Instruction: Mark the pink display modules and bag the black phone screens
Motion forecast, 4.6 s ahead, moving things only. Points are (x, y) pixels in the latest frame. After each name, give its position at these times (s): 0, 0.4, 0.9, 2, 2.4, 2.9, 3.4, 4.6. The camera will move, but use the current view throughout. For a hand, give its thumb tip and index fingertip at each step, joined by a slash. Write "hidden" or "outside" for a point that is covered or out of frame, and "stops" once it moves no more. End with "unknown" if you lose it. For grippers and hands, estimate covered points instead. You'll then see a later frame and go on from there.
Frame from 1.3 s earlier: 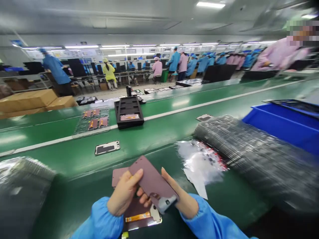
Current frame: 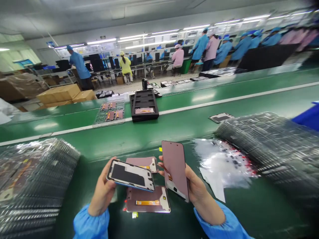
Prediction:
pink-backed display module with black screen: (175, 170) (152, 172) (149, 190) (147, 193) (146, 193) (148, 194) (149, 193) (148, 164)
silver phone frame with black inner panel: (131, 176) (141, 195) (140, 192) (136, 195) (136, 194) (140, 192) (144, 190) (144, 165)
left hand: (113, 179)/(114, 158) (126, 204)/(131, 169) (136, 207)/(135, 171) (141, 207)/(137, 171) (141, 207)/(137, 172) (143, 214)/(138, 173) (141, 218)/(138, 173) (147, 191)/(144, 201)
right hand: (185, 166)/(166, 156) (161, 202)/(154, 174) (151, 212)/(145, 183) (150, 216)/(142, 187) (150, 217)/(142, 188) (151, 216)/(142, 190) (150, 223)/(144, 190) (162, 179)/(154, 179)

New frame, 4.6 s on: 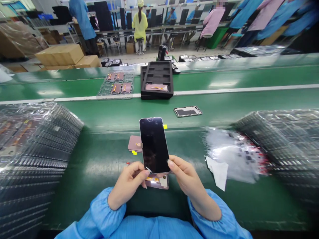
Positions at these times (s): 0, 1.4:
pink-backed display module with black screen: (155, 145) (110, 118)
silver phone frame with black inner panel: (155, 146) (110, 119)
left hand: (151, 171)/(145, 178) (106, 113)/(103, 110)
right hand: (168, 162)/(158, 159) (149, 188)/(144, 178)

